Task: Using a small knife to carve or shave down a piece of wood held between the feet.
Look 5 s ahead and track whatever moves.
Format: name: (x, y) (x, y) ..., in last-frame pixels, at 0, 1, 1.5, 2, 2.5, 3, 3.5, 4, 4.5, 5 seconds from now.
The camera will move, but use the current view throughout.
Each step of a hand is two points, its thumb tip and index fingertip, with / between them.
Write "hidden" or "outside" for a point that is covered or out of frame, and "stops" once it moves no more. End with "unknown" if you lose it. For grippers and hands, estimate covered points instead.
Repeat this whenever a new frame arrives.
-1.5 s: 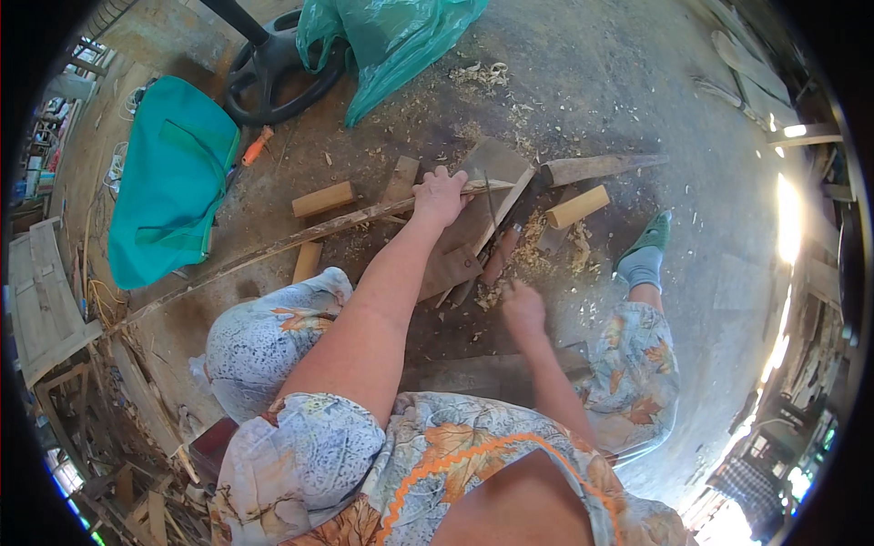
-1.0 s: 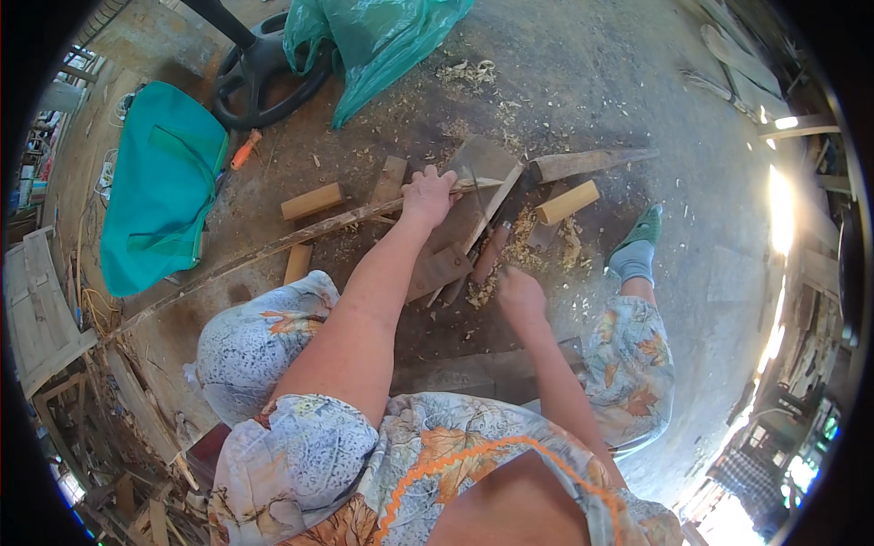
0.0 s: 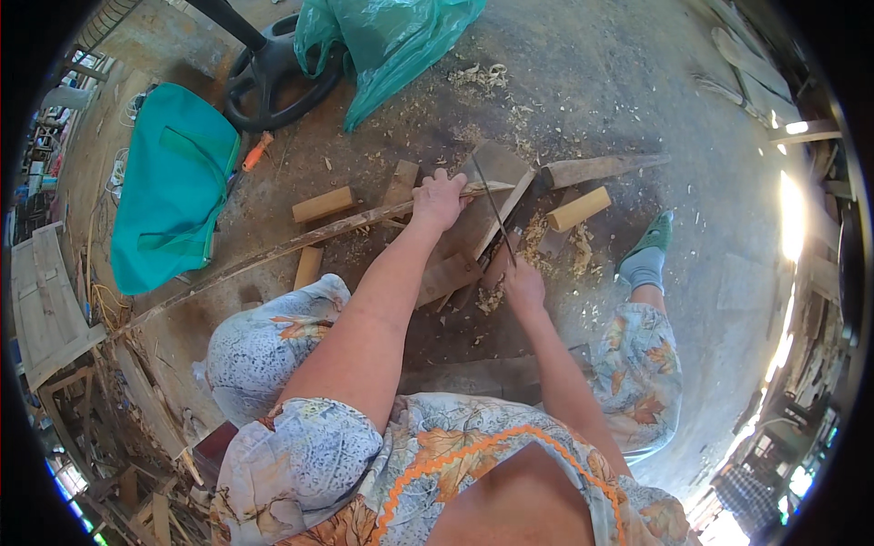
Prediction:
thin dark metal blade: (494, 210) (485, 180) (487, 179) (492, 216) (491, 192) (486, 175) (490, 195) (585, 256) (556, 238) (529, 223)
right hand: (509, 257)/(511, 259) (503, 237)/(506, 241) (501, 232)/(505, 237) (502, 278)/(507, 283) (504, 235)/(508, 242) (500, 229)/(502, 232) (502, 249)/(505, 255) (573, 324)/(565, 334) (551, 310)/(547, 321) (534, 293)/(536, 300)

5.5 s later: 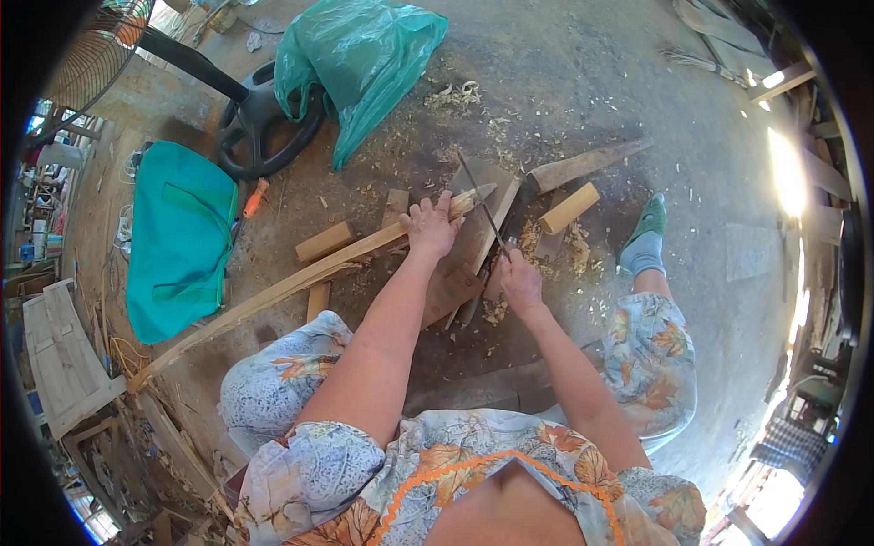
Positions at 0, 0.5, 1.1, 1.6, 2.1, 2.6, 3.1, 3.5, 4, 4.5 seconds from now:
thin dark metal blade: (483, 205) (479, 208) (478, 213) (479, 209) (481, 221) (486, 239) (485, 229) (482, 224) stops
right hand: (504, 258)/(510, 259) (501, 261)/(506, 263) (500, 264)/(505, 268) (498, 261)/(503, 264) (503, 271)/(507, 274) (504, 285)/(509, 288) (503, 277)/(505, 276) (501, 271)/(505, 271) (509, 270)/(511, 276) (501, 260)/(503, 261)

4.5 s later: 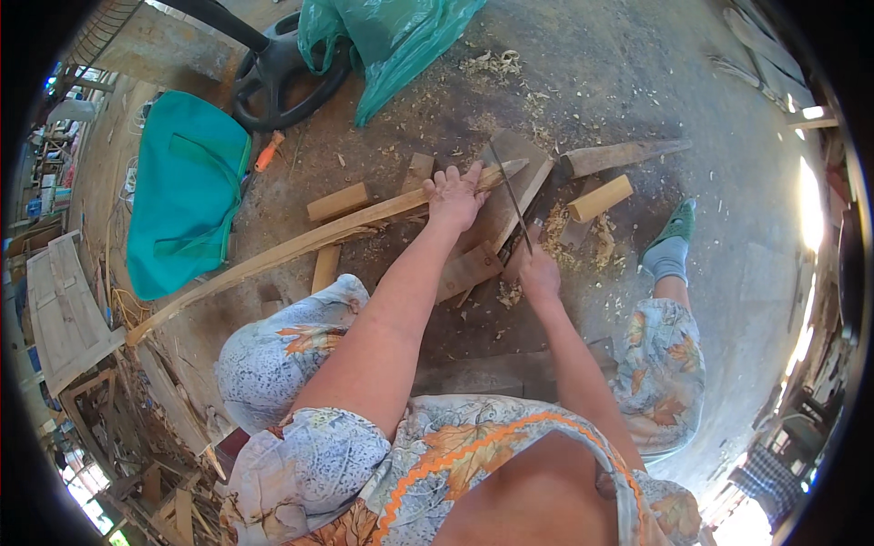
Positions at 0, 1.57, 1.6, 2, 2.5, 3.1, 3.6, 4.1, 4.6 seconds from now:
long pointed wooden stick: (328, 233) (333, 231) (335, 228) (332, 229) (329, 230) (343, 222) (323, 257) (326, 260) (337, 275)
thin dark metal blade: (511, 197) (507, 166) (510, 166) (508, 165) (515, 194) (573, 230) (538, 240) (534, 232) (536, 215)
left hand: (485, 196)/(480, 165) (488, 194)/(483, 165) (488, 194)/(483, 165) (489, 194)/(484, 164) (488, 192)/(482, 162) (489, 186)/(479, 165) (481, 205)/(454, 158) (475, 209)/(454, 174) (500, 232)/(477, 166)
right hand: (525, 242)/(526, 242) (519, 224)/(524, 225) (518, 224)/(522, 224) (523, 220)/(525, 224) (528, 247)/(533, 253) (564, 285)/(563, 290) (546, 288)/(545, 279) (542, 283)/(541, 273) (539, 265)/(540, 266)

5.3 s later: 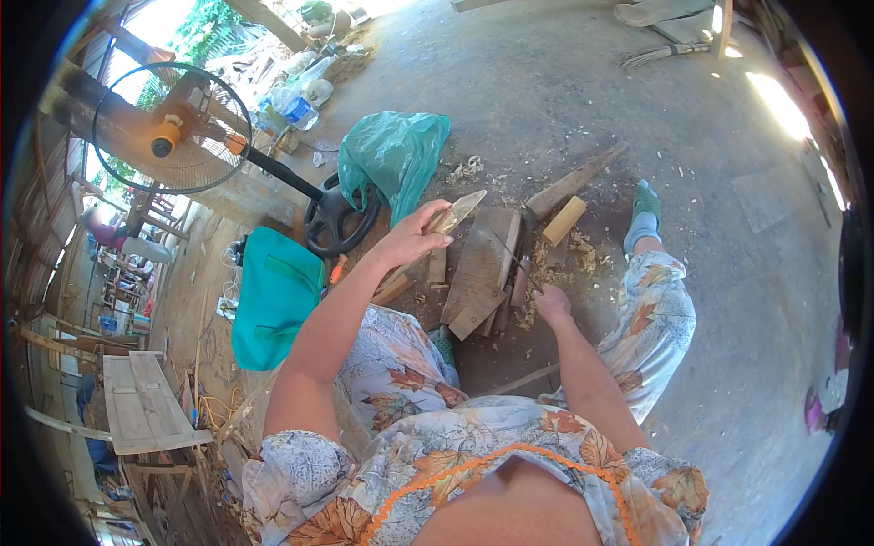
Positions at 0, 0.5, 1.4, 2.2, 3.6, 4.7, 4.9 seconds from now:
long pointed wooden stick: (382, 284) (381, 284) (395, 304) (392, 307) (391, 308) (394, 307) (386, 312)
thin dark metal blade: (516, 261) (519, 261) (519, 221) (495, 249) (499, 263) (496, 249) (494, 263)
left hand: (446, 239)/(446, 206) (451, 242)/(445, 205) (475, 259)/(472, 252) stops
right hand: (535, 291)/(542, 294) (536, 291)/(543, 295) (528, 265)/(528, 272) (516, 286)/(521, 284) (521, 293)/(524, 291) (518, 283)/(520, 280) (522, 297)/(525, 294)

